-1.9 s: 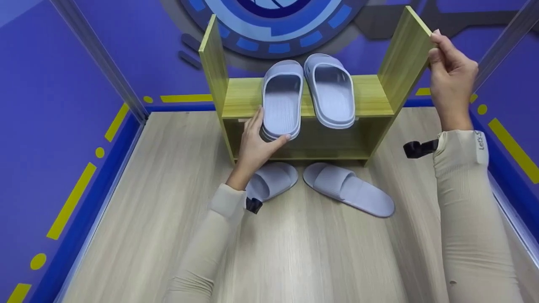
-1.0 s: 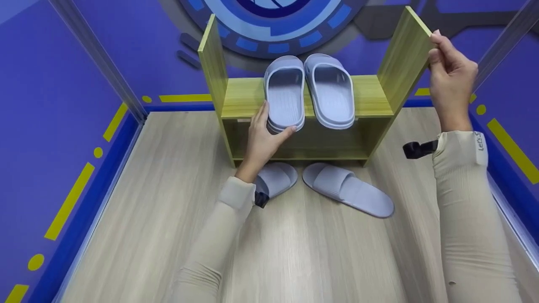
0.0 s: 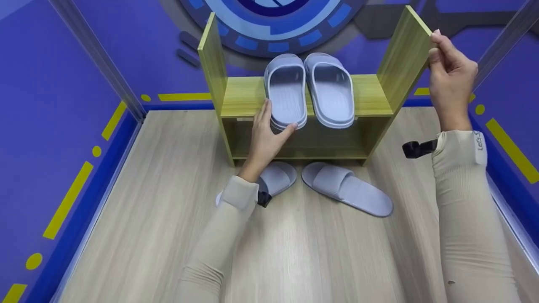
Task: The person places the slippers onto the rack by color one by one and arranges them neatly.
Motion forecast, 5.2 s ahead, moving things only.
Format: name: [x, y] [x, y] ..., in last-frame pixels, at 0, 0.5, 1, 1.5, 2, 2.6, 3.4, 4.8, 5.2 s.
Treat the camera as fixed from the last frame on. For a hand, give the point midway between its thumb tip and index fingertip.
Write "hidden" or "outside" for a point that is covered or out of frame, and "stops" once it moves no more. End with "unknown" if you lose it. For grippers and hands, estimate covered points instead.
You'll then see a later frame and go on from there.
left hand: [285, 115] [278, 121] [267, 140] [256, 164] [248, 181] [242, 192] [240, 198] stops

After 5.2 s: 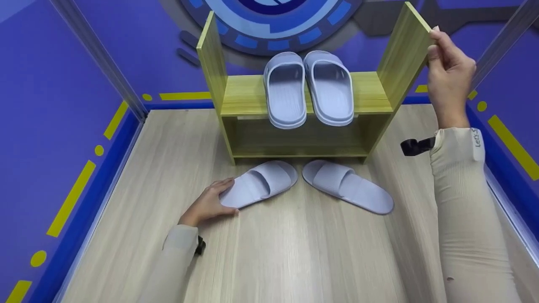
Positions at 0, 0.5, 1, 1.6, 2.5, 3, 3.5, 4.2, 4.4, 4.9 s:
lavender-gray flat slide slipper: [258, 184] [259, 183] [261, 182] [265, 177] [272, 164] [276, 161] stops
left hand: [239, 198] [241, 197] [242, 195] [246, 191] [255, 181] [260, 178] [263, 175] [264, 174] [262, 175] [257, 180]

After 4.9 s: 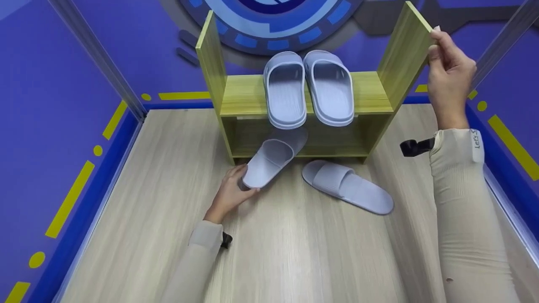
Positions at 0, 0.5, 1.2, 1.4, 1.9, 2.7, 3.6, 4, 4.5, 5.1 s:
lavender-gray flat slide slipper: [274, 157] [274, 155] [276, 150] [276, 150] [276, 150] [278, 147] [283, 144] stops
left hand: [257, 180] [262, 179] [270, 174] [271, 173] [268, 176] [274, 171] [282, 168] [285, 167] stops

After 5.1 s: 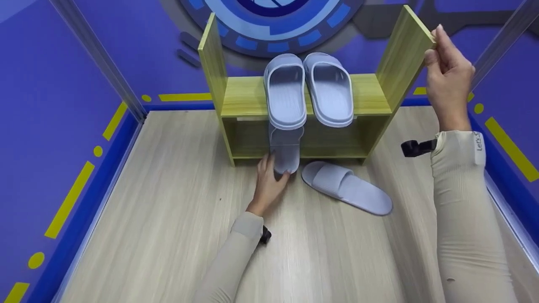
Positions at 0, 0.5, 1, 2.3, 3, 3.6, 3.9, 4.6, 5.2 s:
left hand: [284, 164] [266, 150] [239, 127] [208, 54] stops
right hand: [434, 44] [427, 79] [396, 139] [375, 199] [373, 205] [372, 208] [371, 209] [374, 209] [376, 209]

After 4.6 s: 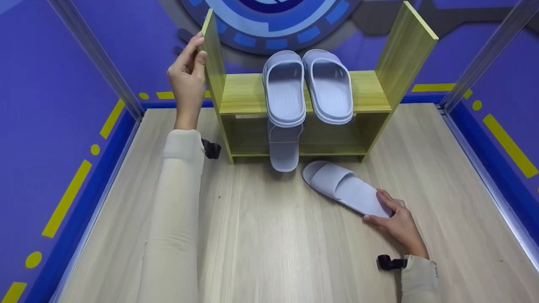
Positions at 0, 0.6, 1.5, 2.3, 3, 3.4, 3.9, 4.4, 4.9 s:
lavender-gray flat slide slipper: [348, 189] [347, 188] [349, 177] [344, 168] [340, 161] [337, 158] [332, 155] [328, 151] [324, 145]
right hand: [373, 206] [376, 206] [377, 197] [367, 192] [357, 188] [350, 187] [344, 184] [338, 178] [333, 170]

